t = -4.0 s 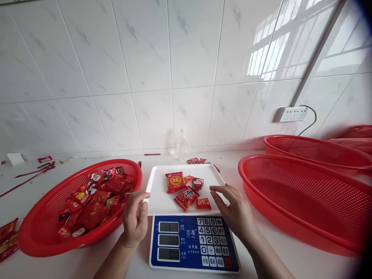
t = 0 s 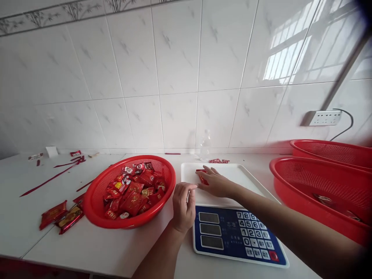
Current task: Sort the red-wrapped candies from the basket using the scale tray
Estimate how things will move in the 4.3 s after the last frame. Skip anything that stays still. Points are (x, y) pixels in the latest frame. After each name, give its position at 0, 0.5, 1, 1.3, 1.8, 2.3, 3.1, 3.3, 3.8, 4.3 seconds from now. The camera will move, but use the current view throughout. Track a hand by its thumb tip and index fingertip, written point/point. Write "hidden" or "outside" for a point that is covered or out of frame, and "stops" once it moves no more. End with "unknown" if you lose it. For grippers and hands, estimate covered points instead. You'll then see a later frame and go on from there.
square red packet with gold circle: (202, 177) hidden hidden hidden hidden hidden hidden hidden hidden (331, 189)
red foil candy with cream label: hidden hidden hidden hidden hidden hidden hidden hidden (225, 176) (248, 167)
left hand: (191, 190)/(199, 190) (193, 190)/(199, 192) (194, 190)/(200, 193) (189, 188)/(192, 187) (159, 206)/(167, 188) (163, 175)/(159, 177) (171, 187)/(167, 191) (169, 179)/(165, 186) (220, 182)/(222, 175) (249, 171)/(251, 162)
right hand: (197, 184)/(197, 173) (247, 175)/(242, 174) unknown

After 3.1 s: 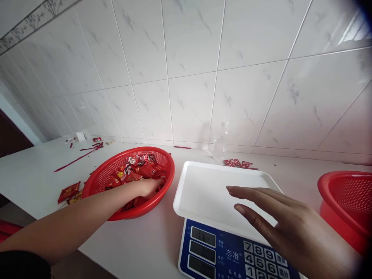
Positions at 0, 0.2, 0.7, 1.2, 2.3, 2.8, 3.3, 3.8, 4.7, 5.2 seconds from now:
red foil candy with cream label: hidden hidden (223, 200) (263, 199) (252, 189) (251, 189) (261, 192) (259, 200) (260, 199) (252, 195)
left hand: (167, 188)/(162, 191) (165, 179)/(160, 185) (215, 206)/(218, 197) (264, 208)/(269, 194) (242, 190)/(243, 173) (227, 185)/(225, 159) (227, 184)/(239, 181) (224, 196)/(241, 196) (254, 205)/(259, 187) (248, 200)/(254, 183)
right hand: (237, 206)/(225, 191) (240, 206)/(228, 192) (236, 210)/(225, 179) (290, 200)/(279, 217) (278, 190)/(278, 215) (270, 187)/(272, 204) (291, 204)/(291, 206) (306, 205)/(251, 187) (265, 211)/(261, 194) (261, 220)/(261, 207)

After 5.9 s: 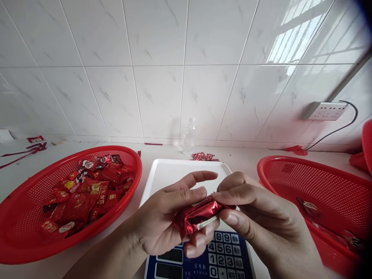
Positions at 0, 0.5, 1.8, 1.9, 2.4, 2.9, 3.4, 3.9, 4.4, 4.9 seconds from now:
red foil candy with cream label: (201, 215) (200, 214) (216, 191) (218, 191) (216, 187) (273, 132) (274, 127) (210, 176) (219, 198) (222, 204)
left hand: (202, 184)/(219, 175) (203, 184)/(221, 175) (209, 199)/(204, 177) (207, 196)/(201, 180) (194, 187)/(202, 184) (176, 159)/(179, 163) (189, 170)/(196, 166) (191, 172)/(195, 168) (209, 204)/(219, 189) (207, 208)/(223, 193)
right hand: (220, 209)/(212, 201) (222, 207)/(216, 205) (234, 188)/(235, 193) (235, 188)/(239, 195) (234, 187)/(237, 183) (276, 136)/(275, 144) (277, 140)/(277, 147) (227, 180)/(224, 177) (224, 209)/(222, 195) (226, 217)/(225, 196)

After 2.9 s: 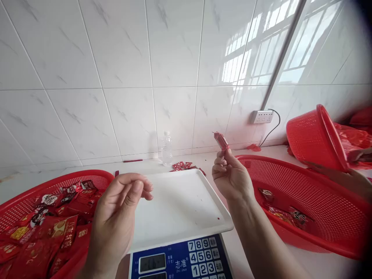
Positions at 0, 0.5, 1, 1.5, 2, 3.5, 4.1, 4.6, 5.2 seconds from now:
red foil candy with cream label: (221, 142) (220, 139) (169, 190) (175, 208) (175, 213) (174, 214) (176, 218) (174, 217) (168, 216)
left hand: (140, 180)/(145, 182) (155, 187)/(162, 182) (157, 188)/(159, 184) (174, 216)/(176, 200) (171, 220)/(176, 203) (175, 228)/(175, 206) (176, 234)/(176, 203) (175, 232)/(172, 207) (169, 224)/(174, 204)
right hand: (223, 145)/(225, 151) (221, 149)/(226, 153) (186, 190)/(185, 187) (183, 217)/(180, 204) (183, 224)/(180, 205) (182, 228)/(178, 211) (182, 230)/(178, 212) (182, 230)/(181, 215) (202, 233)/(185, 185)

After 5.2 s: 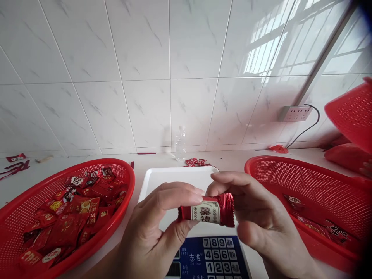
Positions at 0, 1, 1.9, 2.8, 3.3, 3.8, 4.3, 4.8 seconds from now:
red foil candy with cream label: (207, 211) (206, 214) (205, 212) (225, 201) (205, 196) (205, 196) (205, 196) hidden
bright red candy with gold emblem: hidden hidden hidden hidden hidden hidden (96, 178) (167, 183)
left hand: (193, 218)/(206, 199) (199, 223)/(184, 181) (191, 220)/(197, 211) (144, 189)/(143, 171) (90, 217)/(98, 200) (113, 222)/(117, 213) (113, 186)/(112, 172) (183, 178)/(182, 162)
right hand: (240, 234)/(215, 179) (212, 229)/(204, 208) (212, 224)/(211, 214) (220, 200)/(209, 192) (201, 190)/(196, 180) (199, 199)/(192, 187) (196, 199)/(186, 186) (192, 185)/(181, 173)

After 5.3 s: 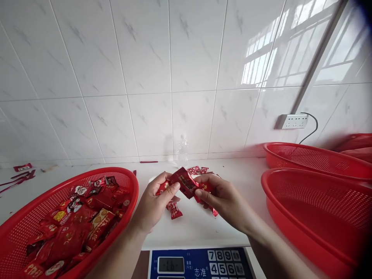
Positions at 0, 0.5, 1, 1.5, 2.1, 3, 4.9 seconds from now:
dark red candy with gold print: (185, 182) (182, 190) (193, 215) stops
red candy with yellow characters: (203, 192) (209, 203) (213, 230) stops
bright red candy with gold emblem: (163, 188) (163, 187) (179, 189) (186, 190) (190, 195) (194, 196) (189, 190)
left hand: (179, 181)/(181, 183) (178, 182)/(176, 190) (178, 178)/(177, 178) (188, 191)/(182, 186) (185, 204)/(184, 213) (190, 204)/(191, 188) (129, 206)/(125, 216)
right hand: (195, 188)/(190, 186) (203, 204)/(194, 199) (192, 199)/(185, 185) (194, 190)/(203, 199) (196, 209)/(190, 184) (201, 211)/(197, 181) (202, 210)/(191, 195)

